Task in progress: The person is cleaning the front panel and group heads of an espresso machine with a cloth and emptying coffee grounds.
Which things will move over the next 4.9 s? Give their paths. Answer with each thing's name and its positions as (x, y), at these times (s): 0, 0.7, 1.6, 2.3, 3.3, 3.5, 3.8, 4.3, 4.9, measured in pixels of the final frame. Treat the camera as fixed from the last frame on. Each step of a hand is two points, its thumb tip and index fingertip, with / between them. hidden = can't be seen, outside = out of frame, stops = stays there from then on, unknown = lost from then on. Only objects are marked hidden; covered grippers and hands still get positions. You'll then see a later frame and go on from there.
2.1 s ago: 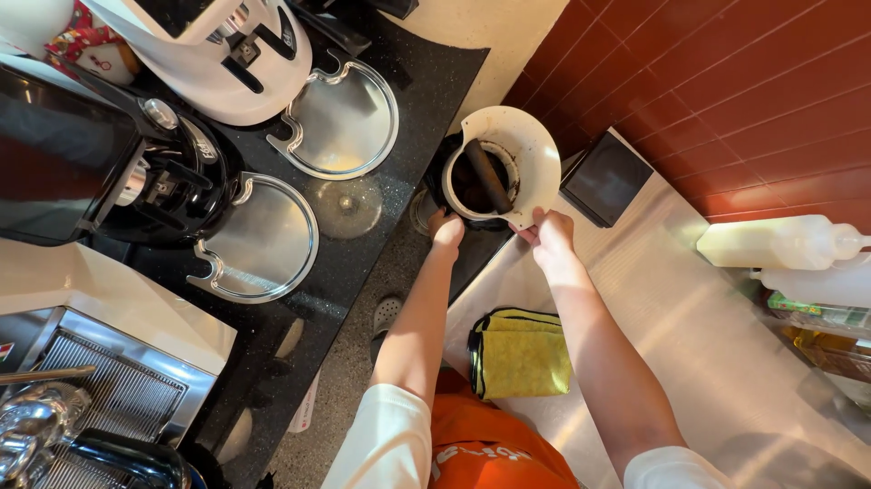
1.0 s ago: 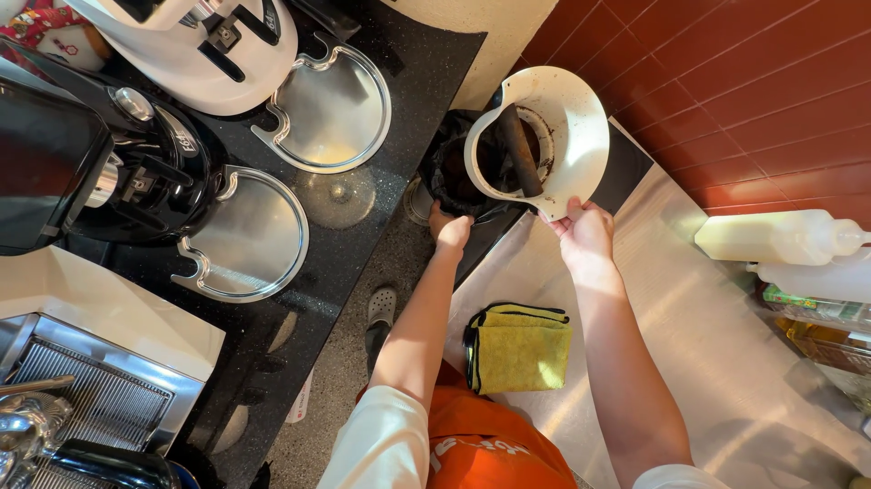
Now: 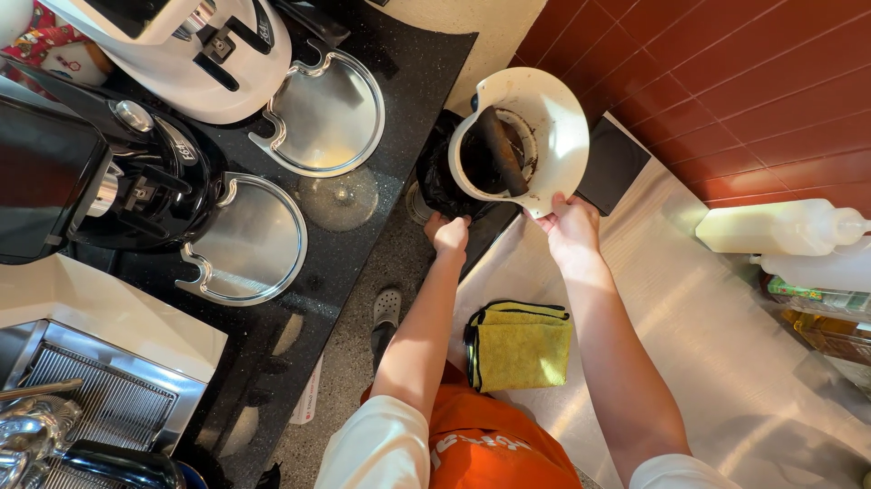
white knock box top with brown bar: (520, 141) (486, 149) (553, 212) (552, 281) stops
black bin liner bag: (442, 174) (435, 181) (458, 159) (466, 162) (459, 168) (468, 161) (477, 151) (480, 168) (470, 163)
left hand: (464, 220)/(446, 211) (464, 218)/(449, 208) (466, 214)/(460, 210) (464, 214)/(457, 212) (463, 223)/(460, 220) (464, 221)/(459, 221) (452, 236)/(448, 234) (434, 237)/(429, 237) (424, 207)/(433, 207)
right hand: (560, 190)/(548, 192) (528, 186)/(517, 189) (608, 247)/(598, 246) (587, 214)/(589, 205) (501, 132)/(512, 120) (516, 115)/(525, 115) (547, 81)/(555, 85) (545, 85)/(554, 79) (470, 126)/(497, 114)

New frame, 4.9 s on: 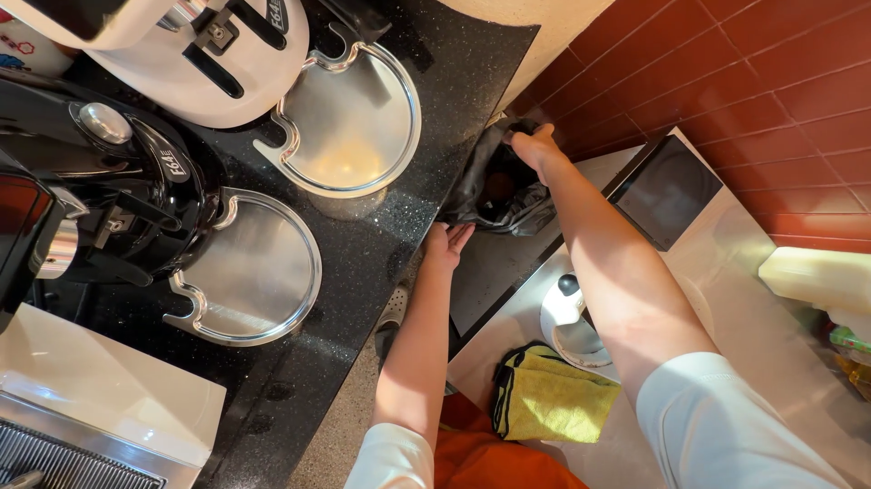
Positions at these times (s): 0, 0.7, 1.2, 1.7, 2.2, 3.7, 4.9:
white knock box top with brown bar: (582, 323) (582, 323) (582, 323) (582, 323) (582, 323) (582, 323) (612, 251)
black bin liner bag: (501, 179) (501, 176) (506, 182) (495, 173) (503, 174) (511, 190) (527, 186)
left hand: (444, 222)/(452, 221) (457, 165)/(473, 179) (452, 198)/(469, 196) (447, 176)/(468, 178) (463, 193)/(484, 191) (454, 208)/(457, 215) (455, 206)/(457, 205)
right hand: (510, 140)/(538, 128) (496, 132)/(522, 149) (530, 130)/(523, 177) (516, 133)/(515, 182) (522, 122)/(507, 157) (677, 231)/(676, 212) (701, 302)/(683, 307)

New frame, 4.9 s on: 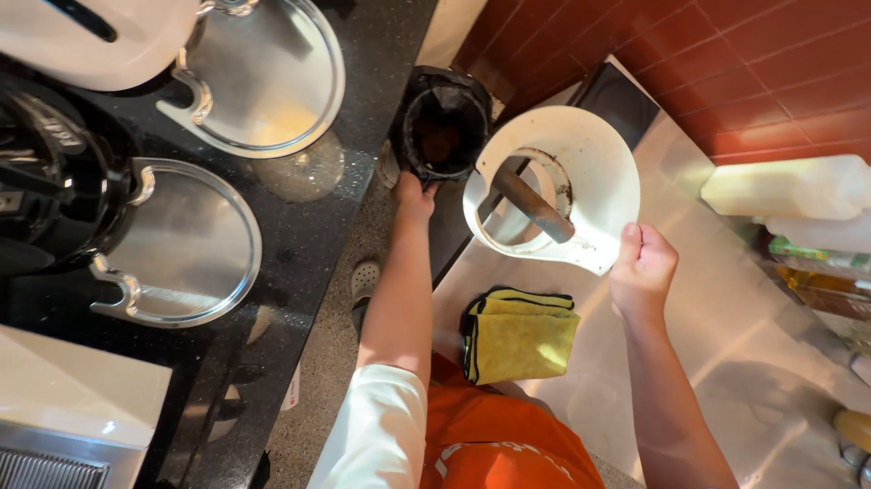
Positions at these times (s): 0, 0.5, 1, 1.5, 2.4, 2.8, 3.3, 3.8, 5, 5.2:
white knock box top with brown bar: (551, 187) (480, 110) (469, 107) (463, 107) (478, 102) (466, 104) (469, 100) stops
left hand: (408, 163)/(412, 163) (407, 169)/(411, 166) (409, 170)/(414, 165) (408, 165)/(411, 165) (418, 158)/(425, 161) (428, 172)/(430, 166) (391, 146)/(402, 150) (423, 151)/(426, 149) (409, 138)/(420, 125) (411, 136)/(415, 122)
right hand: (631, 225)/(617, 233) (551, 136)/(544, 161) (541, 98)/(536, 116) (526, 65)/(526, 75) (551, 88)/(545, 99) (530, 77)/(530, 63) (528, 86)/(535, 59) (534, 78)/(534, 58) (542, 69)/(538, 75) (543, 65)/(538, 70)

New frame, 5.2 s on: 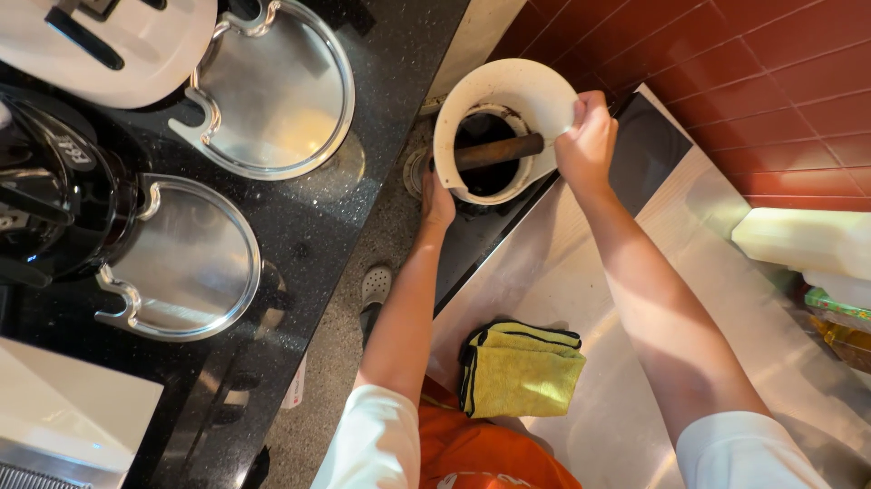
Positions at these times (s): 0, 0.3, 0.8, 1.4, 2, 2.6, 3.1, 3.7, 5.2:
white knock box top with brown bar: (504, 130) (495, 132) (499, 126) (499, 149) (490, 145) (490, 145) (490, 145) (490, 145) hidden
yellow cloth with black trim: (523, 371) (523, 371) (523, 371) (523, 371) (523, 371) (517, 365) (559, 407) (412, 450) outside
left hand: (434, 162)/(439, 145) (431, 168)/(436, 155) (434, 164)/(441, 154) (434, 134)/(441, 127) (472, 252)/(466, 248) (514, 403)/(510, 376) (554, 469)/(541, 409) outside outside
right hand: (579, 102)/(573, 106) (571, 103)/(568, 109) (566, 126)/(572, 110) (567, 177)/(568, 167) (547, 279)/(588, 244) (551, 397)/(586, 377) outside/(602, 435) outside/(429, 484) outside

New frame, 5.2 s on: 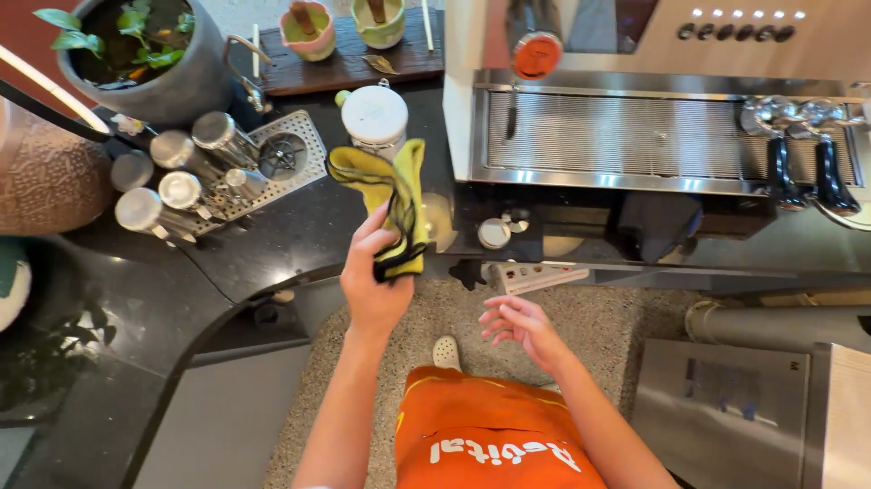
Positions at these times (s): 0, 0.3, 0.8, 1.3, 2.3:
yellow cloth with black trim: (388, 201) (403, 175) (449, 247) (406, 208) (505, 133)
steam wand with black grip: (512, 120) (512, 120) (512, 120) (511, 121) (497, 152)
left hand: (406, 251)/(390, 232) (400, 215)/(406, 198) (418, 219)/(412, 200) (401, 187)/(394, 176) (480, 101)/(471, 88)
right hand: (506, 306)/(489, 303) (486, 304)/(472, 303) (467, 258)/(475, 233) (501, 143)/(515, 126) (546, 135)/(556, 106)

